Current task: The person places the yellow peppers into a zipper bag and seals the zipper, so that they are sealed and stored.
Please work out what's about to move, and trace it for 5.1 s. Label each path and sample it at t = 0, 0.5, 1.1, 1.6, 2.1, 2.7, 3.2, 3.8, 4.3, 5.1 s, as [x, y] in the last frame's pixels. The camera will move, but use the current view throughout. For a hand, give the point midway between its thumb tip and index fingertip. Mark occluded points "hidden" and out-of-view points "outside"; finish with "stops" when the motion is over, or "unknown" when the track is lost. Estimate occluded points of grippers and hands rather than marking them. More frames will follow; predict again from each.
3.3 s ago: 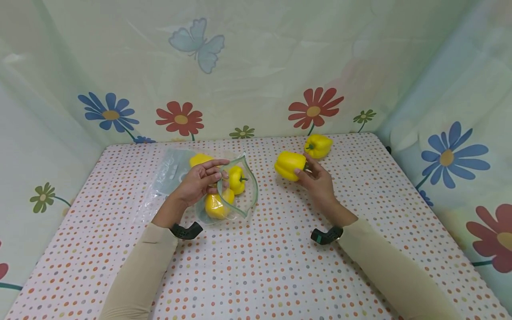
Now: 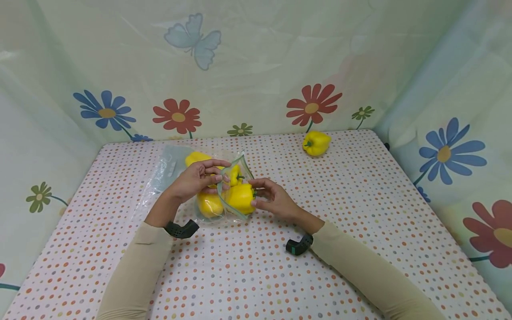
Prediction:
yellow bell pepper: [240, 198] [236, 199] [231, 198] [226, 198] stops
right hand: [262, 192] [258, 194] [252, 194] [249, 193] [248, 192] [297, 151] [326, 136] [325, 138] [330, 136] [331, 137]

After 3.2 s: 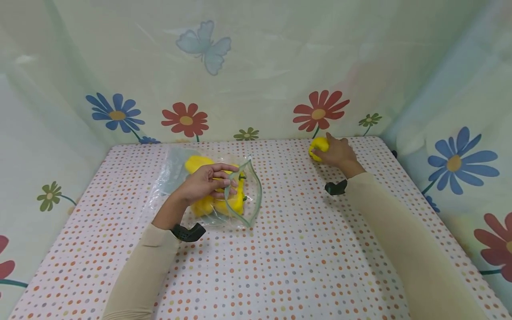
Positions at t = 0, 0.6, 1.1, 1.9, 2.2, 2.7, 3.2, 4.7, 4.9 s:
yellow bell pepper: [320, 148] [319, 149] [318, 148] [318, 147] [319, 147] [319, 147] [308, 159] [257, 188] [259, 188]
right hand: [332, 142] [332, 144] [336, 142] [337, 143] [337, 144] [339, 143] [330, 153] [280, 181] [282, 180]

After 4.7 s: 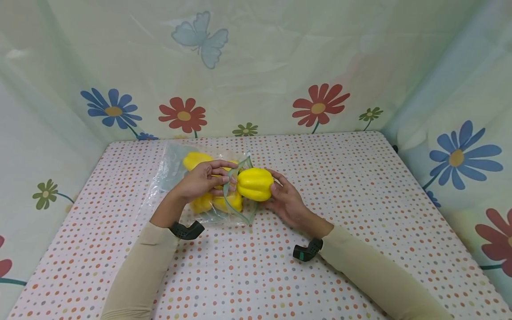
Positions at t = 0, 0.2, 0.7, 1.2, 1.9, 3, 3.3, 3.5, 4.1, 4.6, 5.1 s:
yellow bell pepper: [255, 184] [258, 184] [259, 187] [255, 189] [255, 189] [247, 193] [247, 193] [248, 193] [245, 194] stops
right hand: [279, 177] [281, 176] [283, 177] [278, 182] [278, 182] [271, 190] [271, 189] [272, 188] [269, 193] [265, 194] [266, 189]

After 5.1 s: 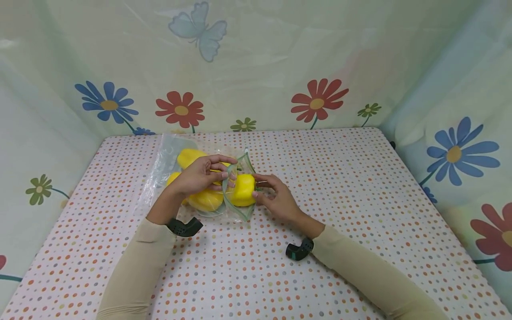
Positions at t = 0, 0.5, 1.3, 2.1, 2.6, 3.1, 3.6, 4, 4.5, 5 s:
yellow bell pepper: [242, 189] [240, 191] [237, 190] [234, 188] stops
right hand: [264, 184] [260, 185] [256, 187] [250, 185] [250, 184] [249, 183] [248, 181] [261, 173] [268, 155] [269, 152]

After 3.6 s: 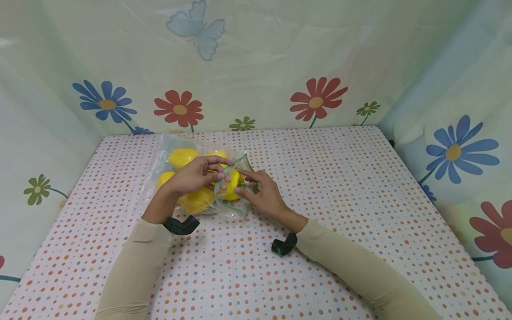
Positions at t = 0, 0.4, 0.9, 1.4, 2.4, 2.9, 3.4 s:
clear zipper bag: [196, 178] [196, 177] [198, 178] [199, 178] [206, 179] stops
left hand: [240, 171] [239, 170] [241, 165] [237, 160] [256, 137] [265, 141] [264, 142]
right hand: [247, 180] [260, 172] [267, 153] [268, 151] [264, 140] [266, 143] [264, 144]

